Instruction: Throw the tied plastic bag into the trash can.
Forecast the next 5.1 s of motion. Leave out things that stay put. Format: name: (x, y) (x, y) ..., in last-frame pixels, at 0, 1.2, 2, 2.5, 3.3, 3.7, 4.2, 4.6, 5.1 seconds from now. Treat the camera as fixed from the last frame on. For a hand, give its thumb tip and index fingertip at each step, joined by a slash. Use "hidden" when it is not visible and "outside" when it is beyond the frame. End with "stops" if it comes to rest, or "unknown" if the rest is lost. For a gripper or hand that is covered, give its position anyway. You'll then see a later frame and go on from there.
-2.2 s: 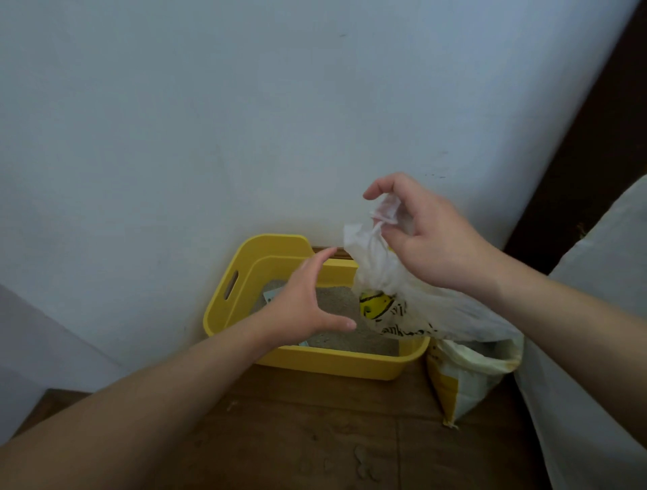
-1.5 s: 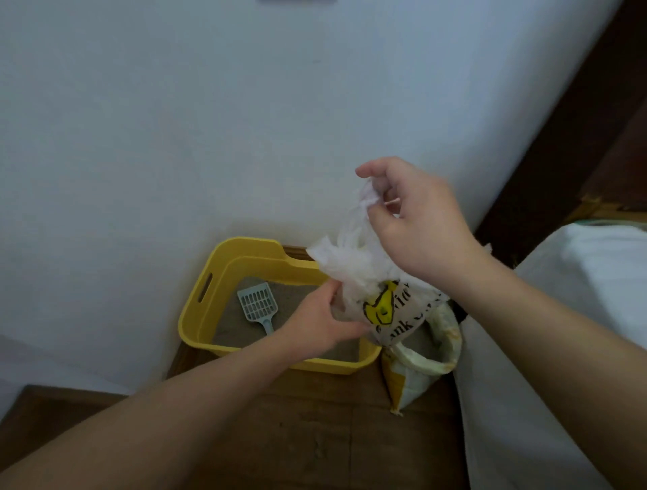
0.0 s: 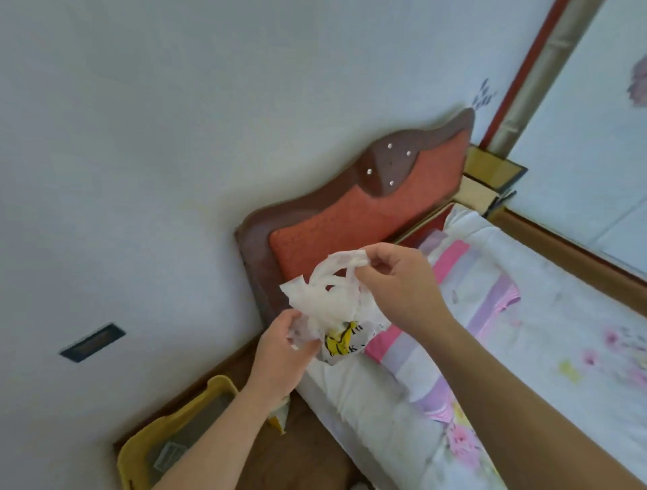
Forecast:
white plastic bag with yellow smiley print: (336, 313) outside hidden hidden hidden hidden hidden hidden hidden
left hand: (323, 338)/(311, 313) outside unknown

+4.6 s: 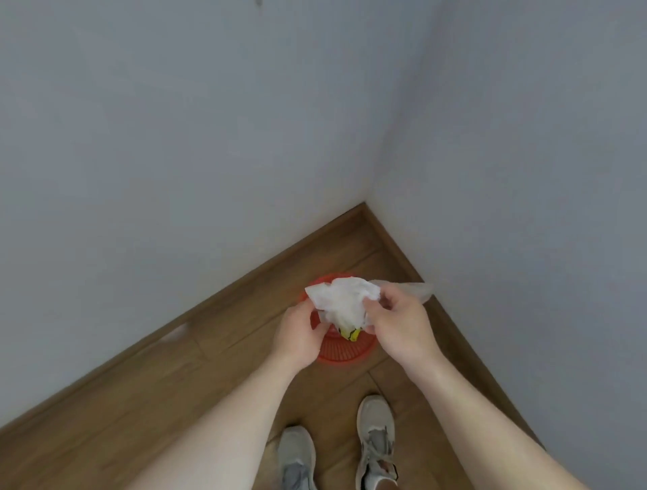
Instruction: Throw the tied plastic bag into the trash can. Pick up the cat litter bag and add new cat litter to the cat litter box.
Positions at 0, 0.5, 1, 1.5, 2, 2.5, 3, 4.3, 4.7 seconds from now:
white plastic bag with yellow smiley print: (347, 306) (333, 313) (344, 321) (344, 321) (344, 321) hidden hidden hidden hidden
left hand: (329, 315)/(331, 307) (322, 328)/(317, 313) (324, 330)/(312, 297) outside/(303, 370) unknown
right hand: (367, 295)/(363, 303) (350, 312)/(356, 293) (382, 322)/(392, 289) outside/(541, 456) unknown

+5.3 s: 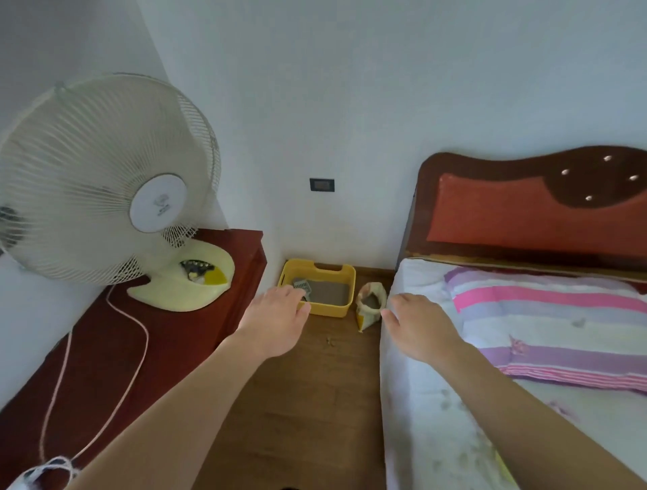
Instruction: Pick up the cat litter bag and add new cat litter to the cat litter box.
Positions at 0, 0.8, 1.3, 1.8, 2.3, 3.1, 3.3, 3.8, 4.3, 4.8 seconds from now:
cream and orange cat litter bag: (370, 305) (370, 305) (370, 305) (370, 305) (370, 305) (372, 306) (372, 307) (373, 306) (375, 295) (371, 283)
left hand: (307, 301)/(304, 288) (337, 213)/(336, 211) (346, 204)/(344, 203) (344, 237)/(344, 233) (351, 285)/(352, 278) (364, 308)/(365, 306) (363, 307)/(364, 307) (365, 306)/(368, 306) (365, 297)/(368, 296) (356, 288)/(359, 286)
right hand: (383, 305)/(390, 310) (385, 220)/(389, 225) (385, 209)/(388, 214) (369, 244)/(373, 245) (363, 285)/(366, 285) (373, 286)/(378, 279) (374, 287)/(380, 280) (378, 286)/(378, 282) (381, 275)/(381, 273) (380, 268)/(379, 267)

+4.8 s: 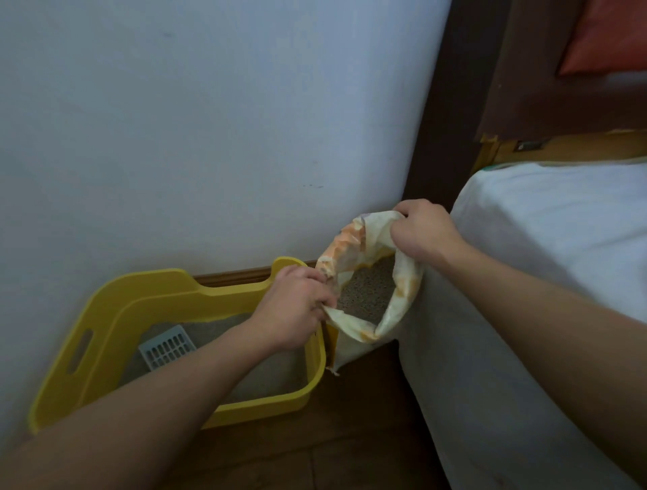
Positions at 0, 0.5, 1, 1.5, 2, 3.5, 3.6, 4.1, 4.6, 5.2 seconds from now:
cream and orange cat litter bag: (369, 286) (347, 286) (339, 296) (337, 295) (327, 297) (315, 305) (314, 305) (313, 305) (321, 300) (324, 295)
left hand: (332, 313)/(339, 305) (289, 311)/(307, 309) (318, 362)/(316, 330) (313, 354)/(310, 332) (304, 353)/(303, 339) (294, 361)/(298, 340) (293, 363)/(297, 339) (295, 364)/(299, 339) (300, 367)/(295, 328) (305, 363)/(298, 321)
right hand: (402, 226)/(390, 227) (364, 224)/(354, 208) (338, 233)/(331, 236) (322, 245)/(316, 238) (296, 254)/(296, 229) (258, 267)/(257, 243) (257, 267)/(256, 243) (254, 271)/(253, 246) (273, 259)/(272, 235) (292, 243)/(291, 225)

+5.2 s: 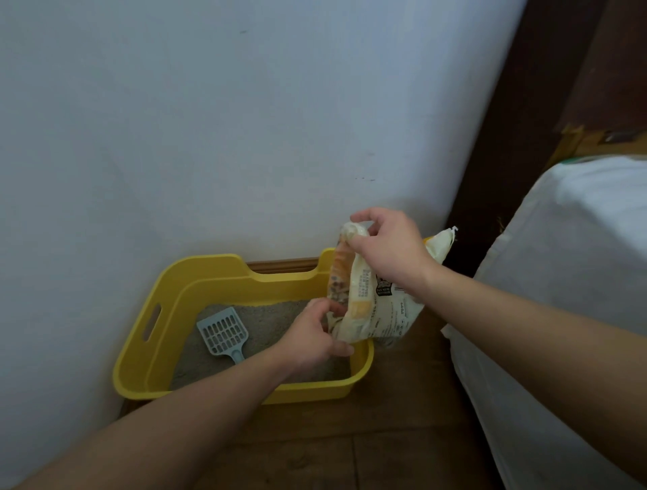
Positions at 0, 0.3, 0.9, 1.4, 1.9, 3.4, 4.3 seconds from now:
cream and orange cat litter bag: (378, 287) (384, 284) (392, 277) (401, 271) (410, 276) (408, 313) (410, 310)
left hand: (355, 352)/(349, 311) (363, 350)/(358, 312) (370, 342)/(364, 310) (389, 325)/(376, 293) (403, 312)/(389, 290) (410, 338)/(392, 319) (413, 324)/(398, 295)
right hand: (350, 234)/(349, 216) (375, 229)/(368, 212) (399, 221)/(391, 202) (419, 214)/(408, 201) (438, 229)/(419, 210) (438, 290)/(440, 271) (431, 281)/(437, 254)

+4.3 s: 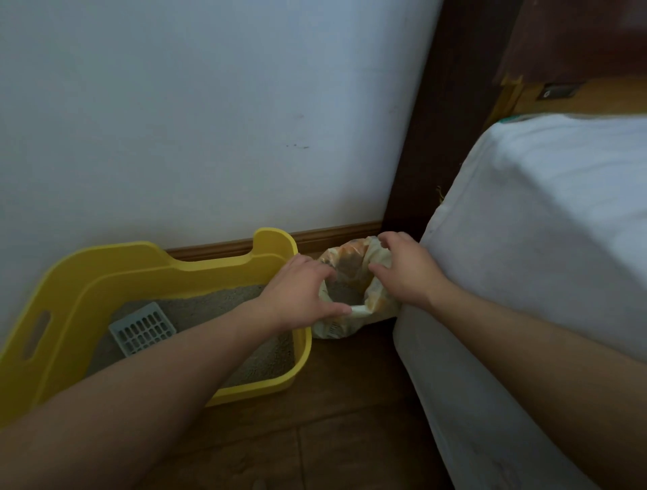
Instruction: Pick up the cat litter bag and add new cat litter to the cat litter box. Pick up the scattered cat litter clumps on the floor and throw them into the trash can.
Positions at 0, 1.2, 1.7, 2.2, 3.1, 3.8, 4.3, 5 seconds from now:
cream and orange cat litter bag: (354, 290) (364, 279) stops
left hand: (353, 307)/(338, 276) (173, 289)/(166, 255) (97, 329)/(90, 290) (103, 403)/(101, 354) outside/(205, 434) outside/(263, 462) outside/(268, 484) outside
right hand: (371, 260)/(378, 229) (209, 273)/(214, 229) (131, 305)/(138, 267) (133, 409)/(133, 349) outside/(231, 435) outside/(279, 479) outside/(269, 489) outside

